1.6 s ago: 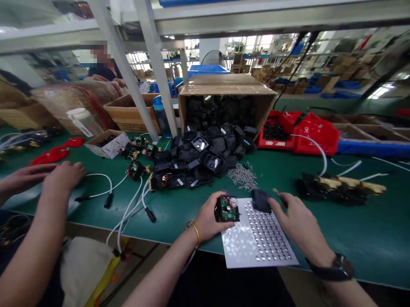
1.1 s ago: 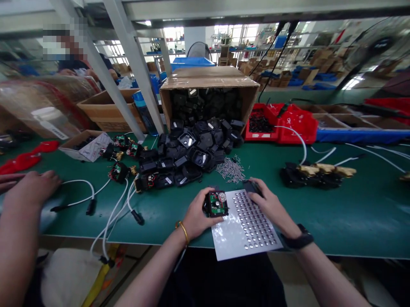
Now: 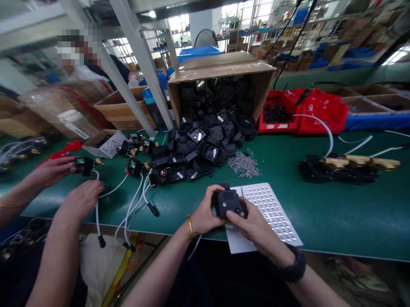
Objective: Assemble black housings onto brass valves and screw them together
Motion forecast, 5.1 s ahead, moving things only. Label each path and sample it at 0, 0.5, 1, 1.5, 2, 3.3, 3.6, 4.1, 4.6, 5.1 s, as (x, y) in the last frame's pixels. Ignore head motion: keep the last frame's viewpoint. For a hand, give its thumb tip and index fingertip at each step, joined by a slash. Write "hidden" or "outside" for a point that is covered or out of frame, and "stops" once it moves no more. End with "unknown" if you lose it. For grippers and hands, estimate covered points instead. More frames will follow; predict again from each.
brass valve with black circuit housing and white cable: (223, 203) (229, 205) (249, 194) (251, 202) stops
black plastic housing cover: (229, 204) (242, 204) (250, 202) (251, 209) stops
black metal tweezers: (243, 197) (255, 199) (273, 196) (288, 194) (264, 170) (270, 196) hidden hidden hidden hidden
left hand: (232, 224)/(223, 191) (224, 222)/(217, 190) (206, 155)/(173, 143) (206, 160)/(187, 150) (227, 187)/(233, 186) (235, 188)/(230, 193) (238, 195)/(238, 196) (238, 194)/(240, 197) (233, 186)/(231, 187) (241, 193)/(240, 193)
right hand: (226, 211)/(227, 200) (245, 211)/(240, 203) (267, 206)/(250, 197) (278, 193)/(270, 188) (263, 173)/(262, 174) (266, 195)/(257, 196) (263, 218)/(255, 192) (258, 214)/(255, 193) stops

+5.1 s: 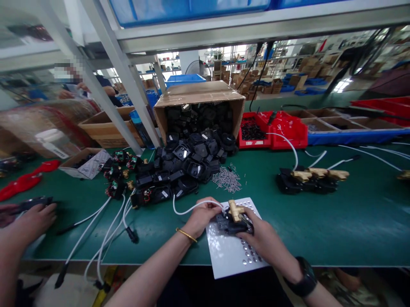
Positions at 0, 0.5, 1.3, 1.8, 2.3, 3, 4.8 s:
brass valve with black circuit housing and white cable: (233, 219) (233, 219) (233, 218) (233, 218) (233, 218) (234, 217) (338, 185)
black plastic housing cover: (234, 228) (234, 227) (233, 227) (233, 227) (233, 227) (235, 225) (337, 191)
black metal tweezers: hidden hidden (245, 175) (271, 223) (270, 230) (252, 225) hidden
left hand: (223, 209)/(222, 209) (217, 215)/(227, 217) (214, 191)/(217, 190) (225, 240)/(228, 241) (225, 238)/(228, 238) (222, 238)/(225, 238) (292, 205)/(292, 177)
right hand: (242, 232)/(237, 209) (243, 233)/(237, 209) (250, 184)/(249, 184) (251, 224)/(251, 223) (253, 227)/(252, 227) (245, 234)/(241, 209) unknown

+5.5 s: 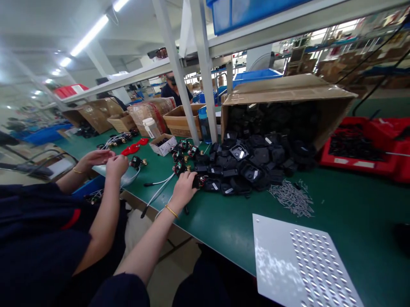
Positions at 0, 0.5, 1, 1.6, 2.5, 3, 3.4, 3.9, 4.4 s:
brass valve with black circuit housing and white cable: (198, 182) (223, 206) (247, 234) (256, 239) (253, 237) (249, 233) (245, 226) stops
black metal tweezers: hidden hidden (279, 245) (348, 253) (341, 250) (344, 252) (299, 239) (285, 241) (283, 237)
left hand: (198, 191)/(199, 174) (221, 223)/(222, 196) (259, 264)/(244, 215) (258, 258)/(260, 231) (258, 261)/(255, 227) (257, 262)/(247, 218) (256, 249)/(240, 211) stops

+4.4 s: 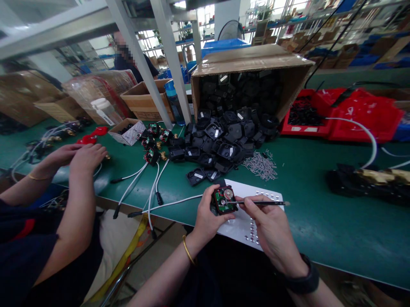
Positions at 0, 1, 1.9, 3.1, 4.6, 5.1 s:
brass valve with black circuit housing and white cable: (224, 200) (224, 199) (218, 194) (215, 198) hidden (216, 200)
black metal tweezers: (258, 203) (262, 202) (284, 232) (247, 179) (245, 190) (244, 190)
left hand: (236, 217)/(218, 187) (234, 214)/(216, 184) (221, 203)/(215, 192) (221, 213)/(207, 195) unknown
right hand: (245, 199)/(245, 199) (244, 198)/(244, 199) (277, 233)/(266, 213) (253, 165)/(239, 176) (238, 189)/(241, 191) (232, 189)/(233, 191)

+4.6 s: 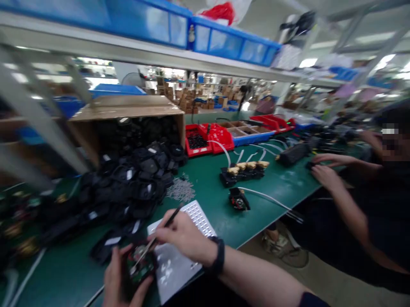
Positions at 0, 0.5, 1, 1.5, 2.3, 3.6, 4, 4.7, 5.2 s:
brass valve with black circuit housing and white cable: hidden (139, 262) (138, 262) (140, 263) (144, 252) (158, 261) (143, 259) (141, 256) (173, 234)
black plastic housing cover: hidden hidden hidden hidden (190, 233) (160, 252) (151, 250) (147, 250) (175, 242)
black metal tweezers: (160, 232) (159, 232) (155, 236) (180, 192) (191, 213) hidden hidden (163, 243) (175, 243)
right hand: (150, 237)/(158, 235) (146, 240)/(150, 240) (142, 245)/(146, 243) (163, 200)/(163, 204) (185, 221)/(187, 224) (156, 252)/(153, 239) unknown

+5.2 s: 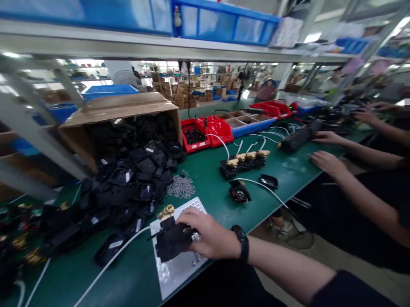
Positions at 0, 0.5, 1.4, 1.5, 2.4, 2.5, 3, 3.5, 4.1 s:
brass valve with black circuit housing and white cable: (171, 234) (176, 210) (174, 213) (174, 213) (174, 213) (174, 213) (174, 213) (174, 213) (177, 224)
black plastic housing cover: (174, 241) (176, 219) (175, 221) (175, 221) (175, 221) (175, 221) (175, 221) (175, 221) (179, 231)
black metal tweezers: (175, 242) (186, 240) (187, 171) (178, 191) (193, 189) (193, 190) (192, 195) (190, 208) (187, 214)
right hand: (185, 248)/(177, 225) (192, 225)/(183, 217) (186, 178)/(185, 180) (174, 197)/(172, 198) (183, 195)/(190, 198) (182, 196)/(189, 199) (182, 202)/(183, 202) (189, 206)/(182, 207) (186, 237)/(176, 216)

